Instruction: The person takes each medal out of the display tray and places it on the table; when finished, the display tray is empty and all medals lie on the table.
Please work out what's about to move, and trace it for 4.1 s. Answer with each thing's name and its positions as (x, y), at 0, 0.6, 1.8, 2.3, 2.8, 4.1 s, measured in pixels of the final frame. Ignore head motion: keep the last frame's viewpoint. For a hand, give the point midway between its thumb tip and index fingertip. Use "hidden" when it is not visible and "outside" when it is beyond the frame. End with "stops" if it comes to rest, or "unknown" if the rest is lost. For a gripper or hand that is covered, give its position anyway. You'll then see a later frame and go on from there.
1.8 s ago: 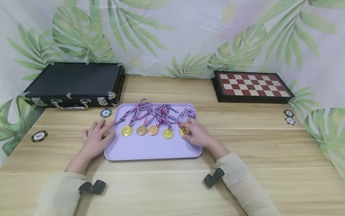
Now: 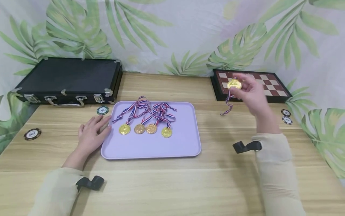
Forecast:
gold medal with striped ribbon: (234, 85) (206, 123) (205, 128) stops
gold medal with striped ribbon: (167, 133) (167, 133) (166, 132) (169, 134) (169, 133) (225, 91)
right hand: (223, 83) (195, 121) (158, 130) (160, 134) (160, 133) (218, 90)

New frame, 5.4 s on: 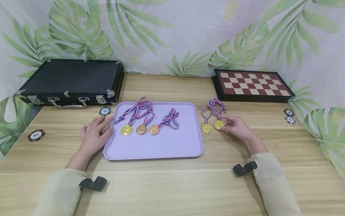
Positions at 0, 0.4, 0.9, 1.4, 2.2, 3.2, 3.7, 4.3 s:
bronze medal with striped ribbon: (154, 130) (154, 130) (154, 130) (154, 130) (155, 131) (207, 103) (225, 96) (230, 111)
right hand: (212, 123) (211, 126) (199, 117) (152, 126) (146, 131) (201, 102) (218, 95) (223, 110)

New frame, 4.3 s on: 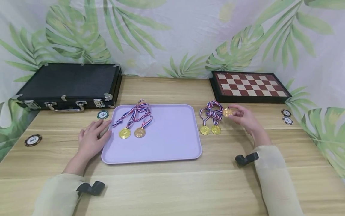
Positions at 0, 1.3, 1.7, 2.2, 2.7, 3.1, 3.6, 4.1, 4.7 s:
bronze medal with striped ribbon: (227, 112) (228, 130) stops
bronze medal with striped ribbon: (140, 133) (140, 133) (140, 133) (140, 133) (141, 134) (147, 136) (184, 112) (230, 90) (261, 65)
right hand: (221, 111) (206, 114) (155, 120) (133, 131) (133, 134) (138, 133) (177, 111) (223, 89) (252, 65)

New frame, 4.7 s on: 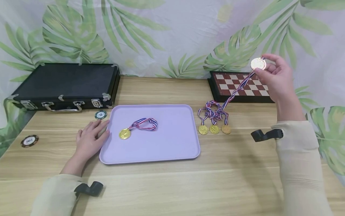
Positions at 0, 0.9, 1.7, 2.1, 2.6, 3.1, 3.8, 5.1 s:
bronze medal with striped ribbon: (258, 64) (237, 116) (237, 128) stops
gold medal with striped ribbon: (125, 134) (125, 134) (125, 134) (125, 134) (125, 134) (125, 134) (125, 135) (203, 109)
right hand: (249, 64) (230, 114) (229, 127) (227, 118) (159, 114) (122, 131) (117, 134) (196, 108)

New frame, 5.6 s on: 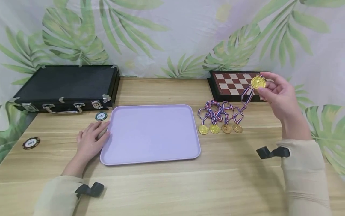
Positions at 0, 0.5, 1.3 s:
gold medal with striped ribbon: (258, 83) (254, 87) (250, 126)
right hand: (249, 82) (245, 86) (242, 124)

